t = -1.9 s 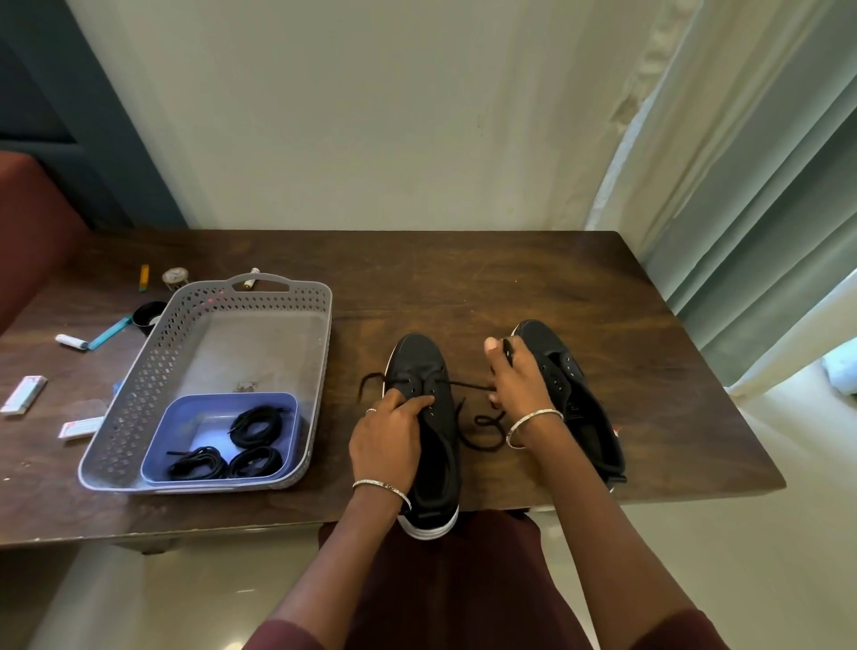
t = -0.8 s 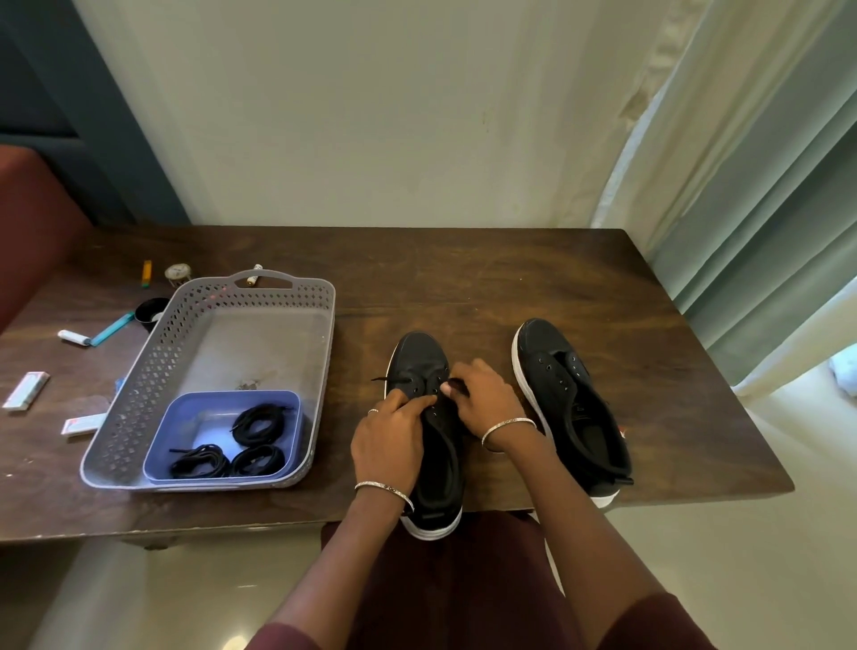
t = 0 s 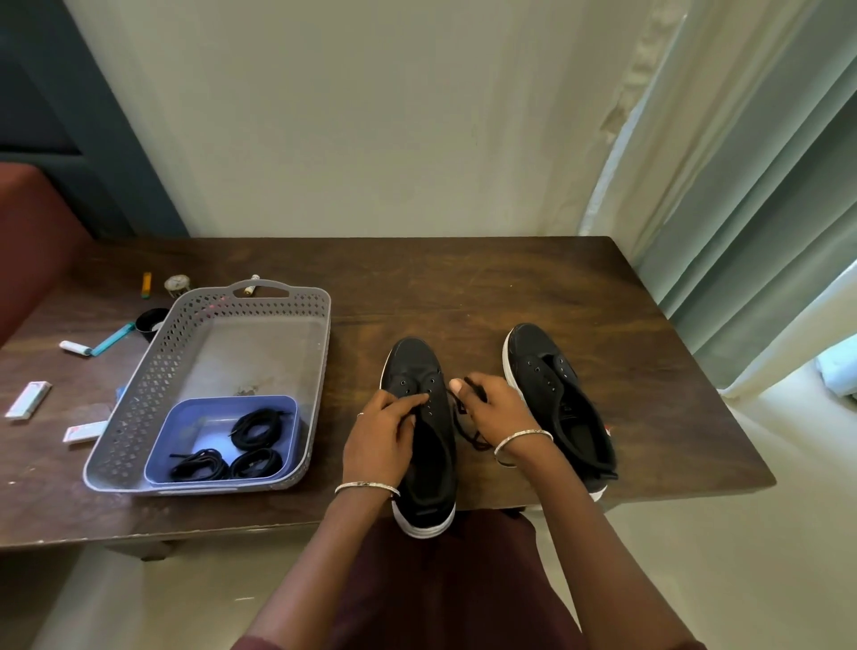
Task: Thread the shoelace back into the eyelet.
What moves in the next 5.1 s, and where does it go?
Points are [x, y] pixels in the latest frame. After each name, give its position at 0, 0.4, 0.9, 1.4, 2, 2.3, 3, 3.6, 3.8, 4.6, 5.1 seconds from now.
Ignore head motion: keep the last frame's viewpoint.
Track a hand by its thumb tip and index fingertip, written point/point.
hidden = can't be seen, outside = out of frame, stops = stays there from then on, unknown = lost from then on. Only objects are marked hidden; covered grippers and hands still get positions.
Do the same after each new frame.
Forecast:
black shoelace: [466, 415] [466, 422] [480, 579] [409, 576] [465, 580] [463, 596] [459, 553] [526, 507] [479, 518] [441, 542] [523, 506]
black sneaker with white sole: [426, 440] [412, 567] stops
left hand: [408, 415]/[426, 393] [443, 400]/[440, 387] [393, 424]/[418, 414] [410, 530]/[388, 478] [450, 555]/[469, 577] [431, 536]/[436, 576] [452, 573]/[446, 611] [481, 587]/[470, 615] [466, 590]/[453, 620] [447, 578]/[437, 617] [439, 554]/[439, 594]
right hand: [452, 381]/[465, 407] [435, 384]/[433, 414] [469, 417]/[465, 430] [430, 543]/[398, 545] [511, 484]/[476, 457] [475, 534]/[461, 528] [477, 506]/[454, 506] [568, 472]/[531, 493] [495, 499]/[467, 520] [461, 520]/[449, 533] [552, 498]/[496, 508]

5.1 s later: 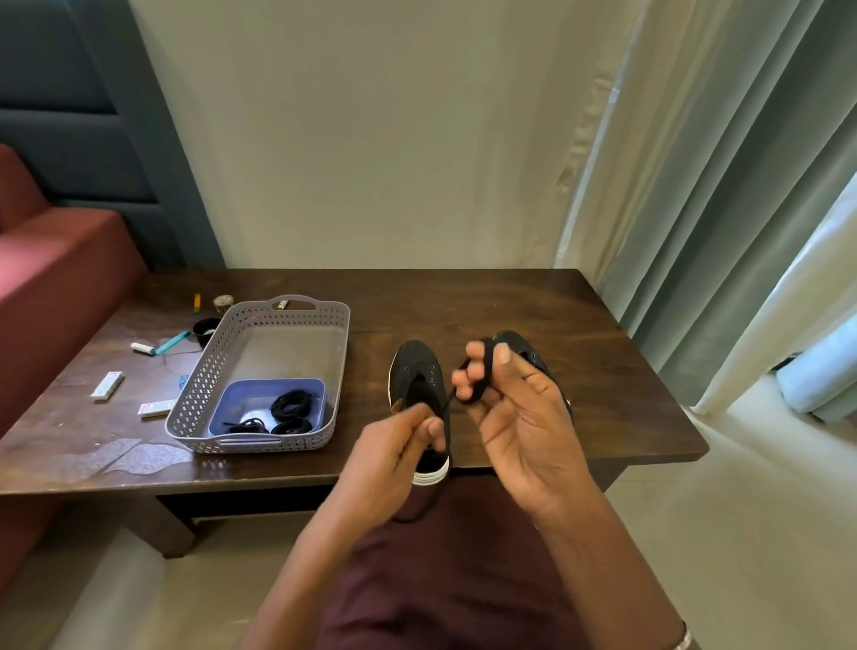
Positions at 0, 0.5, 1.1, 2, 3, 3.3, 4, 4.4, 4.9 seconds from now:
black shoelace: [483, 371] [427, 426] [435, 425] [442, 430] [356, 416] [304, 413] [247, 398] [247, 400] [238, 400]
left hand: [436, 418]/[437, 446] [404, 380]/[402, 411] [424, 393]/[419, 424] [420, 407]/[412, 436] [339, 413]/[364, 410] [284, 408]/[304, 412] [236, 380]/[237, 391] [235, 385]/[230, 391] [207, 396]/[207, 402]
right hand: [495, 349]/[465, 352] [439, 420]/[421, 449] [444, 419]/[429, 436] [453, 411]/[429, 445] [359, 400]/[345, 433] [299, 389]/[286, 420] [250, 391]/[253, 389] [253, 388]/[257, 391] [251, 384]/[257, 387]

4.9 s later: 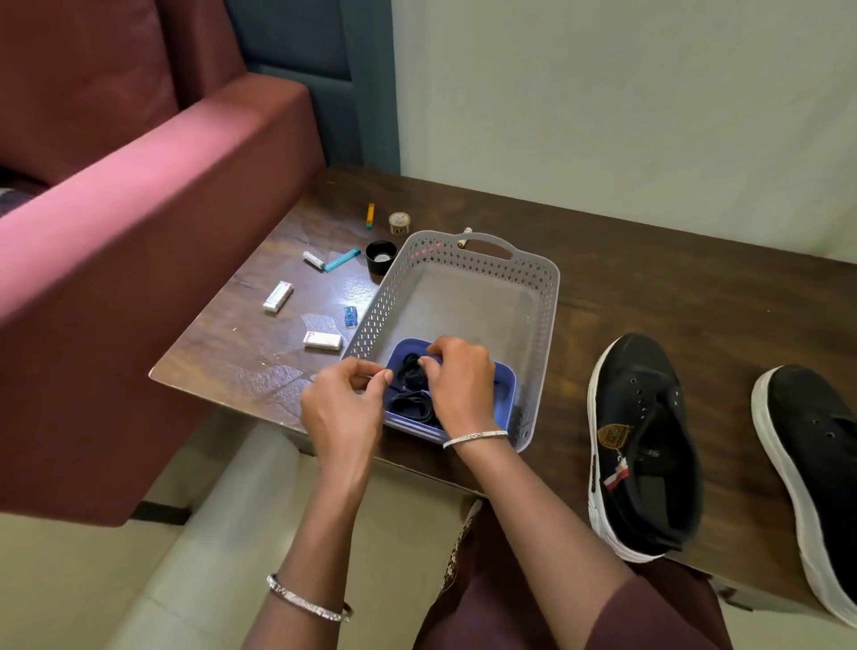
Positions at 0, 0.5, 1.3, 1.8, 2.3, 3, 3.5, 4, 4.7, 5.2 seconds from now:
black shoelace: [410, 405] [401, 401] [722, 583] outside outside outside outside outside [842, 507] [760, 557]
left hand: [384, 366]/[383, 373] [391, 398]/[389, 405] [659, 639]/[716, 620] outside [631, 494]/[644, 494] outside [632, 351]/[624, 392] [776, 443]/[742, 489] [738, 483]/[732, 526] [773, 458]/[726, 443]
right hand: [430, 354]/[434, 359] [415, 396]/[408, 388] [741, 626]/[759, 593] outside outside outside unknown

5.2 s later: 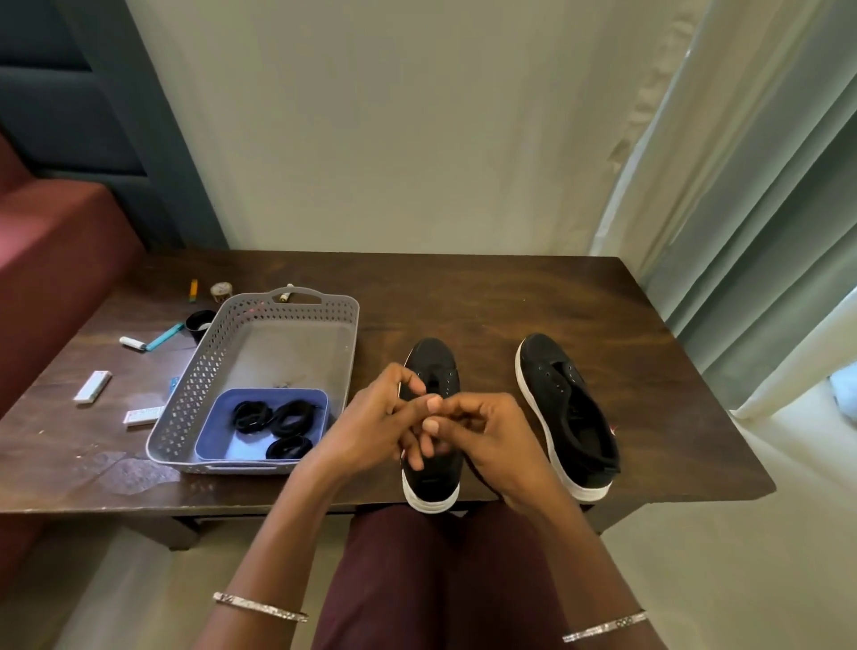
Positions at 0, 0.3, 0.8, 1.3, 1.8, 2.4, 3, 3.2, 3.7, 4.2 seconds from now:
black shoelace: [462, 462] [481, 436] [467, 471] [415, 372] [414, 371] [406, 340] [375, 317] [381, 297] [383, 374] [420, 375]
left hand: [436, 392]/[422, 393] [409, 365]/[401, 365] [413, 377]/[412, 362] [405, 379]/[411, 364] [410, 365]/[415, 368] [372, 285]/[379, 287] [333, 261]/[310, 277] [348, 229]/[357, 262] [391, 289]/[381, 305] [407, 366]/[406, 374]
right hand: [429, 420]/[425, 417] [467, 355]/[464, 350] [434, 364]/[434, 365] [424, 368]/[425, 368] [422, 368]/[419, 367] [424, 380]/[426, 393] [419, 379]/[420, 395] [419, 379]/[421, 397] [417, 386]/[427, 401] [420, 385]/[432, 401]

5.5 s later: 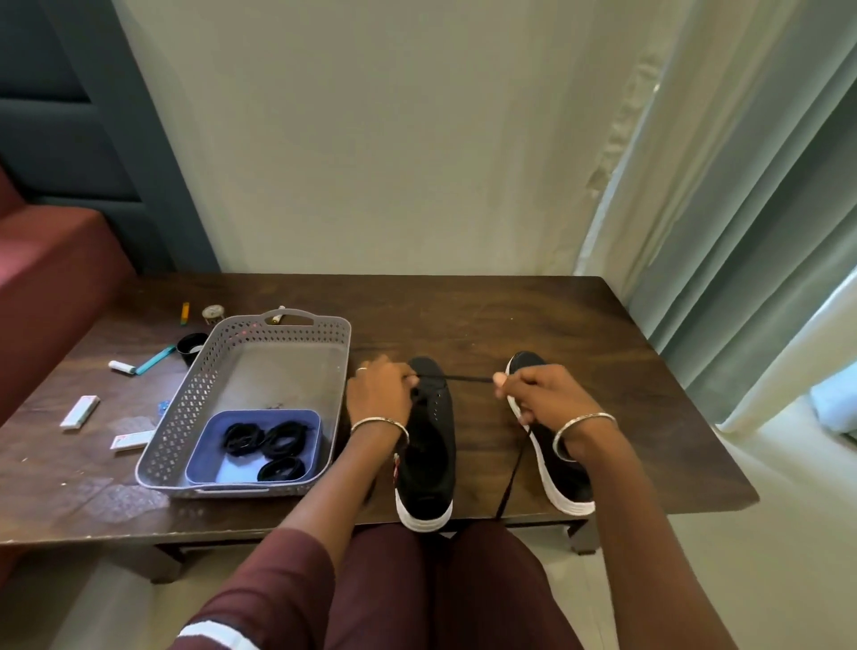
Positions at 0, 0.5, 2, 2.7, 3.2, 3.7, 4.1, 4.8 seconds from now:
black shoelace: [469, 379] [456, 373] [376, 461] [357, 432] [358, 431] [359, 435] [452, 372] [431, 396]
left hand: [410, 372]/[413, 377] [466, 384]/[465, 377] [421, 362]/[418, 366] [437, 388]/[435, 390] [441, 391]/[441, 391] [441, 386]/[422, 378] [462, 404]/[379, 384] [447, 417]/[359, 399]
right hand: [493, 375]/[495, 398] [453, 358]/[457, 380] [446, 378]/[450, 375] [455, 397]/[446, 389] [453, 394]/[442, 391] [447, 391]/[446, 393] [463, 359]/[462, 359] [449, 383]/[449, 398]

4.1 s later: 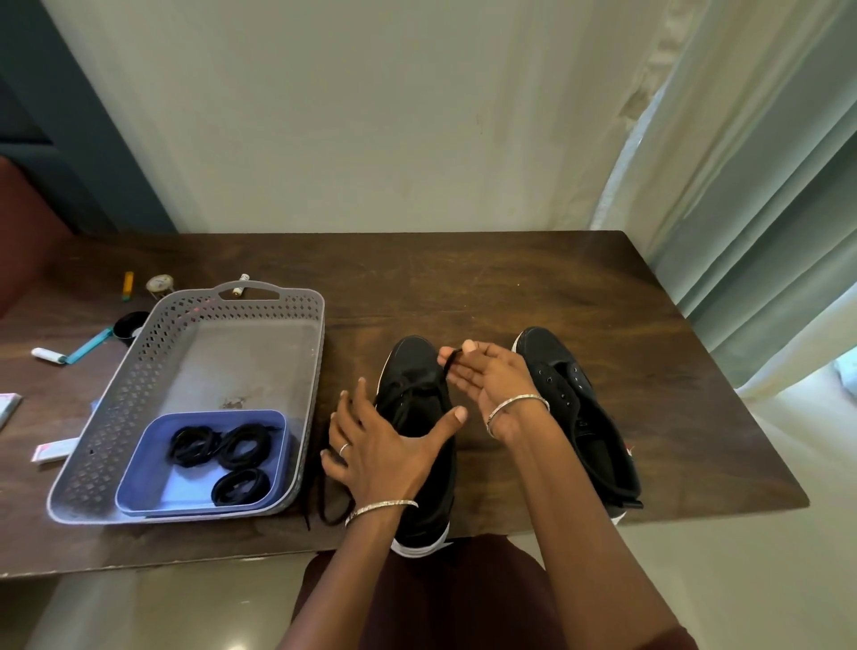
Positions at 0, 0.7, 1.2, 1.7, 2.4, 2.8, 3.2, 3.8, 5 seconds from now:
black shoelace: [447, 365] [422, 393] [452, 394] [471, 390] [460, 381] [455, 397] [453, 385] [413, 388] [413, 389]
left hand: [460, 410]/[356, 380] [442, 421]/[332, 399] [439, 424]/[334, 400] [440, 425]/[338, 402] [438, 425]/[349, 403] [438, 423]/[352, 403] [437, 422]/[360, 403] [395, 384]/[392, 386] [380, 382]/[382, 407]
right hand: [461, 347]/[461, 348] [444, 376]/[444, 395] [446, 401]/[466, 398] [514, 321]/[528, 344] [488, 339]/[496, 368] [454, 408]/[464, 410] [469, 380]/[467, 402] [436, 386]/[441, 387] [446, 387]/[451, 397]

